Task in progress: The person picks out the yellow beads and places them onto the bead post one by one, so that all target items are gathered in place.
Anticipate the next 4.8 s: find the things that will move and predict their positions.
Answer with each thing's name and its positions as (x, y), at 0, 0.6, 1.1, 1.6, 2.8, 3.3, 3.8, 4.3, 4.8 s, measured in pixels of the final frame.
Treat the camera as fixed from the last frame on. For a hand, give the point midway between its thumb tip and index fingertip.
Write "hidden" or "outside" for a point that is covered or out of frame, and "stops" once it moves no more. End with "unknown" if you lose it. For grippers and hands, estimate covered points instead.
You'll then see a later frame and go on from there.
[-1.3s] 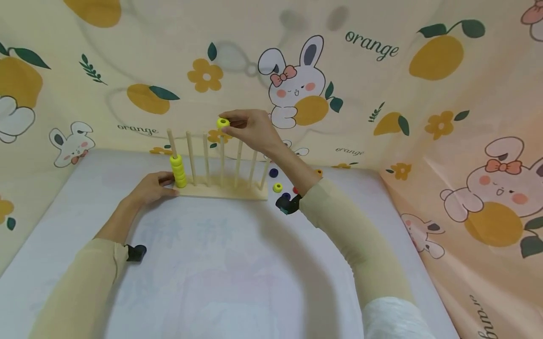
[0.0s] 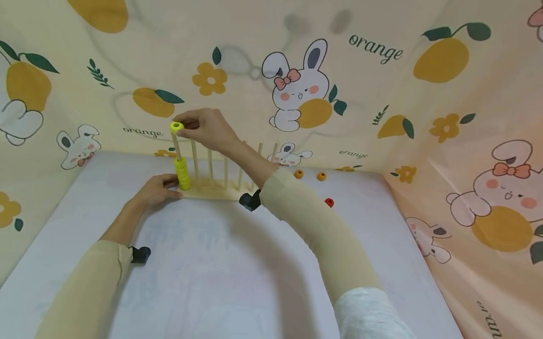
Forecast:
yellow bead: (176, 127) (173, 132) (179, 156) stops
right hand: (181, 127) (178, 131) (185, 126) (210, 122) (273, 140) (284, 154) (289, 172) (288, 184) (284, 189)

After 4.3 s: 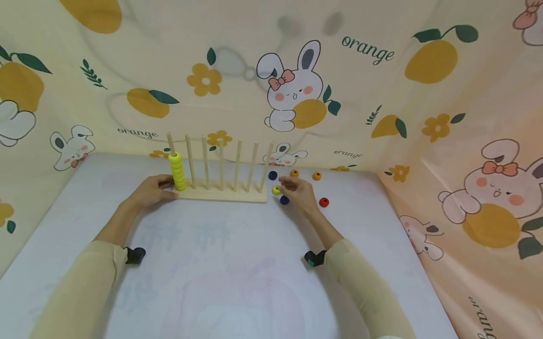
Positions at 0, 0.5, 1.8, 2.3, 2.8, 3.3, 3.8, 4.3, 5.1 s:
yellow bead: (276, 190) (276, 190) (282, 174) (287, 156) (286, 134) (267, 122) (241, 121) (217, 119) (180, 124)
right hand: (284, 184) (280, 189) (284, 174) (289, 156) (289, 134) (270, 123) (243, 121) (220, 119) (183, 124)

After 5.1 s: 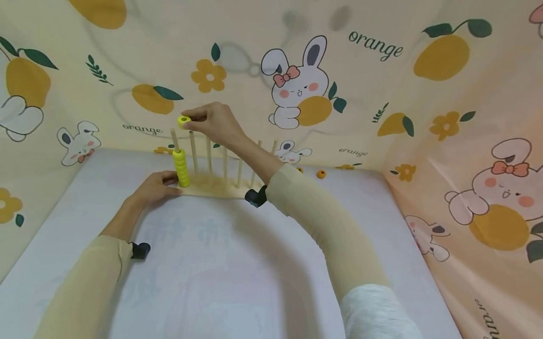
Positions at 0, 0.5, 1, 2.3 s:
yellow bead: (184, 121) (173, 125) (177, 149) (177, 149)
right hand: (187, 121) (177, 125) (179, 126) (239, 128)

